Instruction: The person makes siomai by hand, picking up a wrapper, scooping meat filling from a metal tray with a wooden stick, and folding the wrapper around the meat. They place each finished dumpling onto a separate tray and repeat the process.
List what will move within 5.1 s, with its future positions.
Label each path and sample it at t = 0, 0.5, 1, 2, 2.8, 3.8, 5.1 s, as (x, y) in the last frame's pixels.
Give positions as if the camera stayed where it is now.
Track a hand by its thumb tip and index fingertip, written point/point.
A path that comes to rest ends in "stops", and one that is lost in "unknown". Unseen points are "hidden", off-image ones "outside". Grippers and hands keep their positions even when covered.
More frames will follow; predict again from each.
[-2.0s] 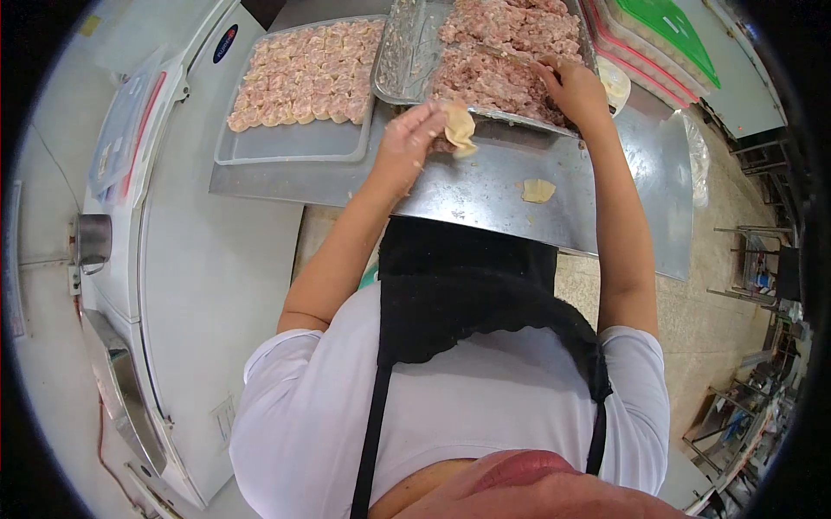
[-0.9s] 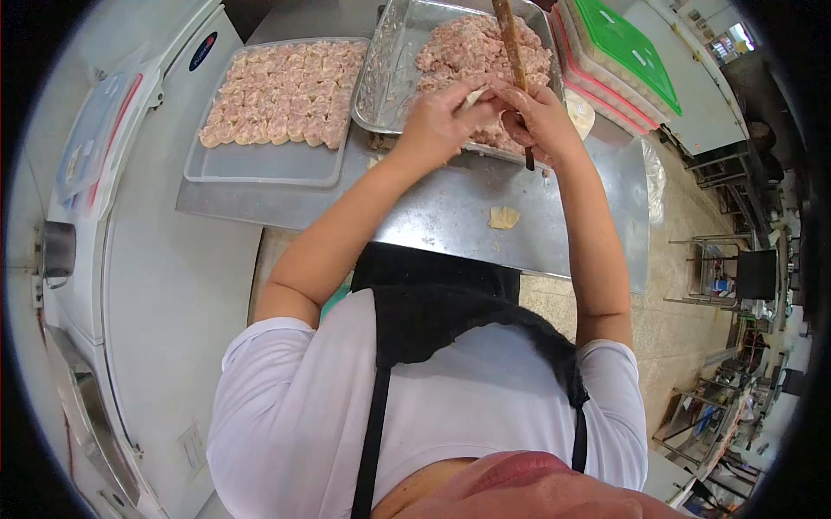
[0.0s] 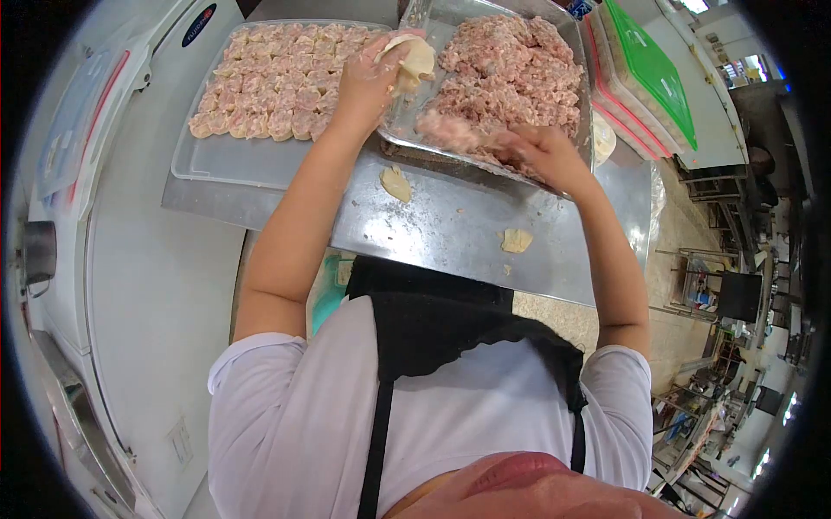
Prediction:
wooden stick: (500, 147) (542, 149) (540, 134) (529, 148) (516, 118) (534, 125) (537, 121)
pale yellow siomai wrapper: (413, 60) (430, 68) (462, 88) (470, 115) (442, 105) (318, 157) (339, 153)
pale yellow siomai wrapper: (396, 184) (396, 184) (396, 184) (396, 184) (396, 184) (396, 184) (424, 177)
left hand: (412, 47)/(413, 34) (424, 44)/(430, 36) (404, 41)/(459, 37) (490, 152)/(501, 106) (468, 139)/(465, 88) (333, 177)/(317, 132) (415, 181)/(416, 168)
right hand: (504, 138)/(506, 145) (557, 146)/(545, 161) (560, 152)/(563, 138) (558, 169)/(550, 144) (554, 136)/(549, 116) (547, 129)/(549, 123) (550, 129)/(554, 125)

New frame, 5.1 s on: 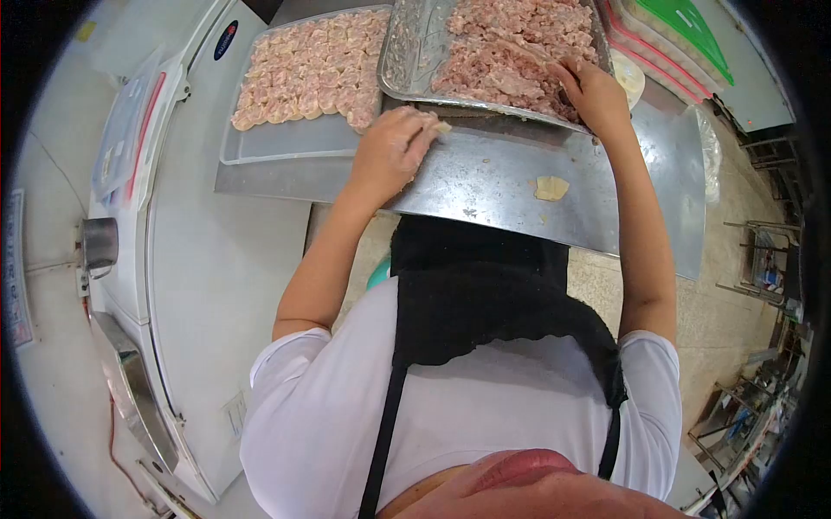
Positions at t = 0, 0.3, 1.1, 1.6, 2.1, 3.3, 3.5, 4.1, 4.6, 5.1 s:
wooden stick: (543, 60) (524, 76) (517, 67) (546, 60) (556, 52) (490, 81) (482, 85) (530, 32) (513, 45) (497, 56)
pale yellow siomai wrapper: (439, 128) (415, 134) (481, 114) (500, 109) (503, 111) (423, 166) (441, 157) (465, 42) (463, 42) (434, 32)
left hand: (428, 132)/(428, 121) (392, 115)/(424, 104) (451, 89)/(501, 78) (470, 108)/(479, 93) (479, 119)/(478, 78) (412, 145)/(420, 131) (414, 135)/(438, 132) (427, 27)/(448, 21) (382, 9)/(456, 4) (366, 5)/outside
right hand: (555, 64)/(563, 62) (549, 76)/(566, 81) (505, 106)/(502, 94) (521, 95)/(529, 96) (536, 89)/(530, 76) (501, 97)/(527, 98) (487, 76)/(506, 92) (540, 30)/(521, 39) (537, 68)/(541, 54) (530, 72)/(528, 58)

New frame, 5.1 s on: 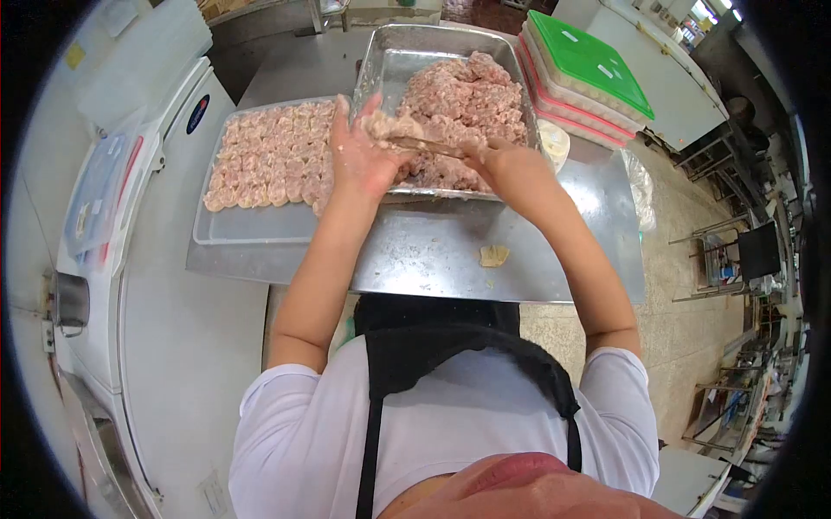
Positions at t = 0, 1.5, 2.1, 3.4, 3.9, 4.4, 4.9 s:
wooden stick: (441, 149) (508, 153) (488, 160) (463, 141) (460, 141) (469, 139) (471, 147)
pale yellow siomai wrapper: (388, 128) (408, 145) (407, 149) (313, 218) (322, 222) stops
left hand: (336, 105)/(392, 94) (433, 162)/(430, 135) (437, 163)/(418, 138) (316, 228)/(305, 166) (325, 224)/(318, 166) (304, 205)/(305, 161) (298, 210)/(295, 167)
right hand: (468, 161)/(466, 147) (536, 160)/(536, 151) (509, 169)/(511, 160) (482, 148)/(483, 140) stops

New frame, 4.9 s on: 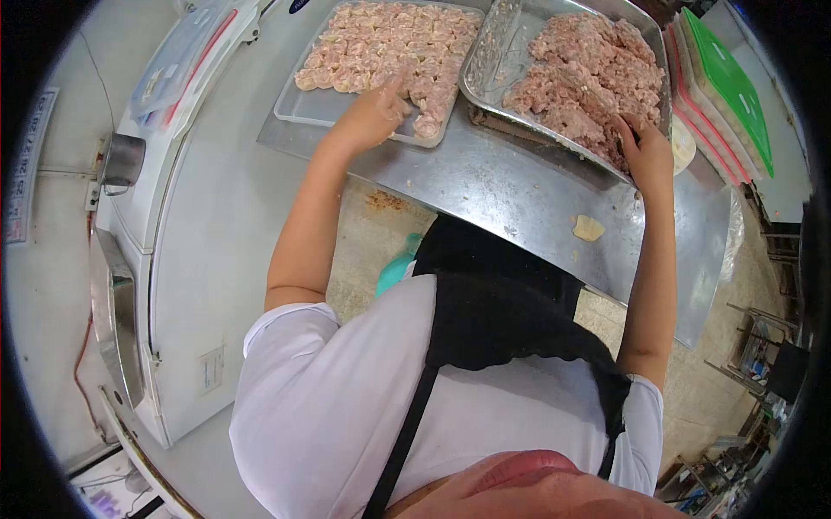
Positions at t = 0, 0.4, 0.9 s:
left hand: (401, 106)/(408, 61) (376, 101)/(382, 55) (389, 112)/(403, 71)

